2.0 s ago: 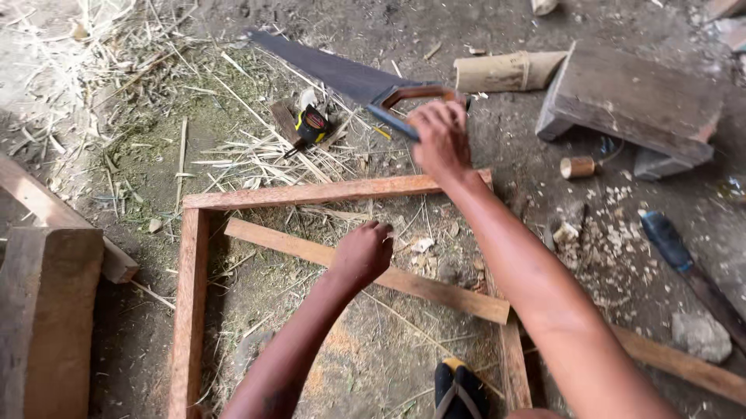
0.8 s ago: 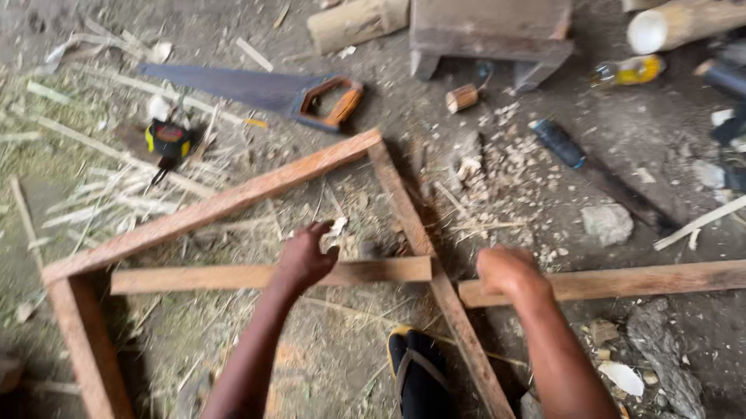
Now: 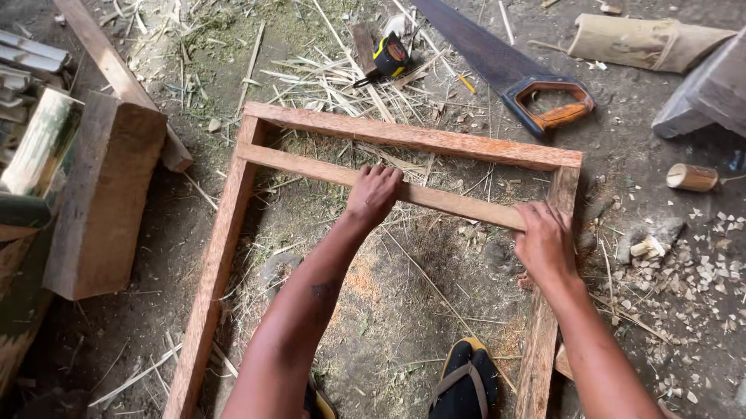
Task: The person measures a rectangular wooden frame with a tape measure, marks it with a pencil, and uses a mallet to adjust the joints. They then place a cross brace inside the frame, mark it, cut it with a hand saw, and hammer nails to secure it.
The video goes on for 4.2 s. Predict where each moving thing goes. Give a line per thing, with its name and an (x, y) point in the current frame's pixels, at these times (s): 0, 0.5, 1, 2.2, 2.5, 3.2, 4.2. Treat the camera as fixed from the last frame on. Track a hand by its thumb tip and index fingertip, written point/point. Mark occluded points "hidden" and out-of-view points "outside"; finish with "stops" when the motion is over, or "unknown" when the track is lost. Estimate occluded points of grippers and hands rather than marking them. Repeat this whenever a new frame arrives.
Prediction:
short wooden cross brace: (390, 189) (428, 212) (393, 191) (384, 184) (387, 189) (457, 200) (457, 200)
left hand: (395, 190)/(395, 179) (425, 210)/(430, 190) (411, 201)/(418, 189) (402, 192)/(403, 182) (404, 200)/(409, 182) outside outside
right hand: (522, 233)/(517, 206) (534, 260)/(511, 254) (510, 242)/(508, 212) (509, 201)/(491, 185) (496, 216)/(497, 189) outside outside

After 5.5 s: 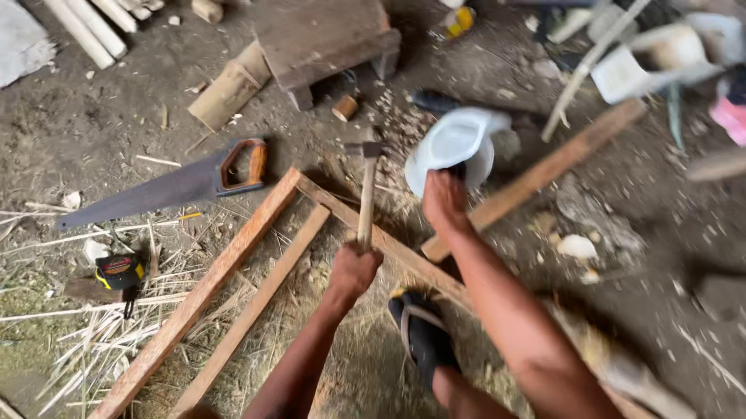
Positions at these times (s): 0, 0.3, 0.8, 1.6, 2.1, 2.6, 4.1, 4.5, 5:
claw hammer with wooden handle: (367, 198) (378, 187) (389, 187) stops
white cut-open plastic jug of nails: (455, 151) (451, 136) (452, 148) (456, 145) (456, 169) (458, 175) (464, 153) (512, 154) (617, 217)
left hand: (378, 258)/(375, 261) (387, 246)/(382, 249) (416, 233)/(406, 241) (439, 171)/(409, 171) (418, 187)/(417, 182) (423, 185)/(414, 177) (432, 173)/(432, 184) (483, 165)/(478, 179) (556, 197)/(545, 209)
right hand: (438, 186)/(439, 173) (463, 173)/(454, 162) (432, 159)/(429, 144) (440, 159)/(435, 145) (441, 175)/(435, 160) (438, 173)/(432, 158) (456, 170)/(458, 167) (532, 147)/(530, 144) (633, 207)/(641, 208)

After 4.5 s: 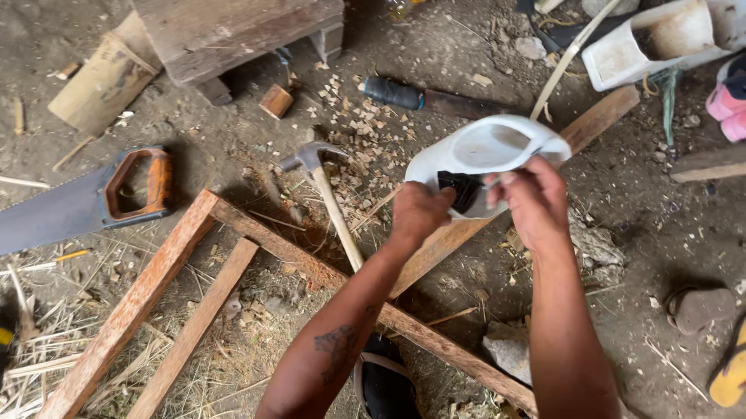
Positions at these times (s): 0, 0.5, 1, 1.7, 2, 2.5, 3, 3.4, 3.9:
short wooden cross brace: (192, 331) (192, 331) (192, 331) (150, 397) (152, 396) (151, 405) (151, 403) (151, 401) (157, 397)
claw hammer with wooden handle: (333, 212) (333, 212) (333, 212) (312, 195) (274, 187) (286, 192) (293, 203) (298, 205) (376, 266)
white cut-open plastic jug of nails: (484, 165) (599, 243) (556, 250) stops
left hand: (447, 191)/(442, 206) (534, 232)/(521, 246) (397, 244)/(410, 208) (251, 283)/(226, 270) (252, 283)/(239, 276) (262, 287)/(249, 283) (261, 292)/(252, 289) (259, 291)/(250, 280) (287, 213)/(282, 222)
right hand: (509, 177)/(507, 172) (629, 263)/(640, 265) (414, 240)/(409, 236) (308, 207)/(304, 194) (261, 206)/(232, 207) (266, 213)/(240, 215) (277, 216)/(248, 216) (296, 219)/(269, 202) (363, 254)/(360, 265)

